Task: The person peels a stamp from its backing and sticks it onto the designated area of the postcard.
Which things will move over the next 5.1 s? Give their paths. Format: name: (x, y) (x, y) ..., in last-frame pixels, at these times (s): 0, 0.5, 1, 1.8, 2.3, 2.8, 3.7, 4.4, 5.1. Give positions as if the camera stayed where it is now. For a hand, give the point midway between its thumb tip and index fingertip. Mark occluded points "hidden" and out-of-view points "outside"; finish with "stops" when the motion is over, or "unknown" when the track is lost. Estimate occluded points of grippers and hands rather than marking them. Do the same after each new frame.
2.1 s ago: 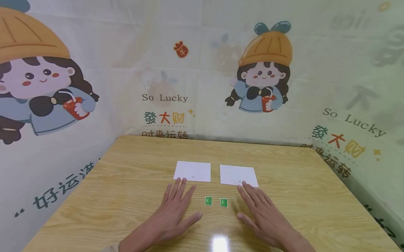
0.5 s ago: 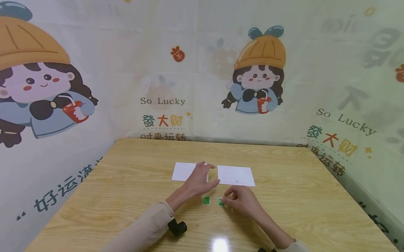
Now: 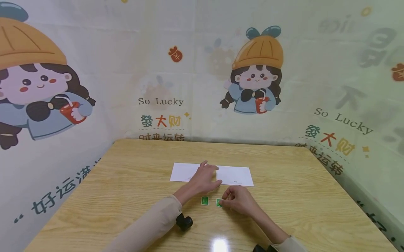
green postage stamp: (220, 202) (220, 202) (220, 202) (224, 200) (227, 196) (225, 194) (223, 192) (221, 193) (218, 197)
left hand: (220, 177) (220, 178) (220, 179) (219, 177) (220, 186) (221, 195) (221, 197) (218, 200) (217, 204)
right hand: (221, 204) (222, 203) (222, 203) (226, 200) (230, 197) (230, 198) (223, 202) (222, 203) (221, 205)

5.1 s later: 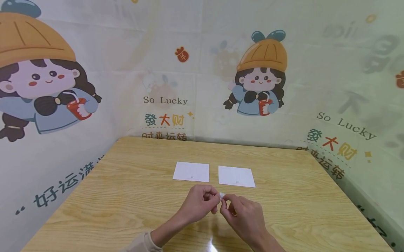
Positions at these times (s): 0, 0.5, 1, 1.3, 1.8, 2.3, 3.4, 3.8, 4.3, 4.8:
green postage stamp: (222, 195) (221, 197) (219, 197) (219, 197) (219, 197) (220, 197) (221, 198) (224, 198) (234, 191) (242, 186)
white stamp backing paper: hidden hidden (228, 200) (231, 232) (244, 250) stops
right hand: (225, 204) (228, 205) (232, 203) (233, 202) (232, 204) (225, 207) (226, 207) (230, 204) (239, 198) (247, 192)

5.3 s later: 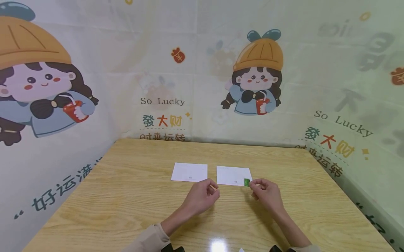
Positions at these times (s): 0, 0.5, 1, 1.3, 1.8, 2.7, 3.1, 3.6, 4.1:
green postage stamp: (247, 182) (248, 179) (248, 176) (247, 174) (250, 172) (246, 171) stops
left hand: (218, 193) (222, 186) (222, 181) (222, 179) (223, 178) (221, 180) stops
right hand: (251, 187) (253, 184) (252, 179) (251, 177) (254, 175) (251, 175) (250, 175) (250, 176) (251, 172)

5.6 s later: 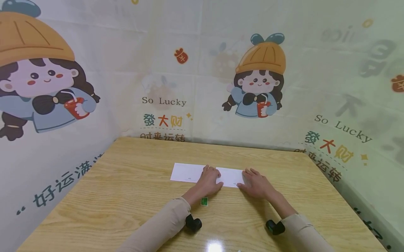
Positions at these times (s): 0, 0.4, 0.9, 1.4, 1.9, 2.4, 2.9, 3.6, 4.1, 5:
left hand: (222, 182) (222, 183) (221, 182) (222, 182) (222, 182) (222, 182) (221, 182) (216, 181) (212, 184) (189, 184)

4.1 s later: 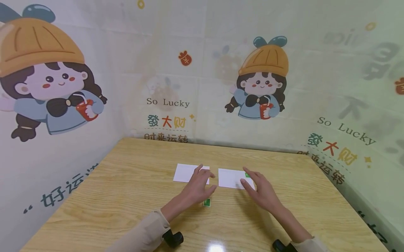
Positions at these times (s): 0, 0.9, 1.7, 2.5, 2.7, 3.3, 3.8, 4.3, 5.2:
left hand: (215, 184) (192, 184) (177, 182) stops
right hand: (244, 176) (227, 180) (212, 188) (210, 200) (209, 201) (209, 201) (209, 201) (210, 201) (209, 204)

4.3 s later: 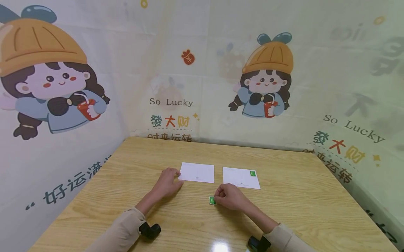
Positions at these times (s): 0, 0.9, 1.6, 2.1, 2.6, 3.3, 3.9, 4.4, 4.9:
left hand: (179, 181) (181, 182) (192, 188) (191, 189) (191, 190) (197, 193) (208, 201) (212, 200) (212, 201)

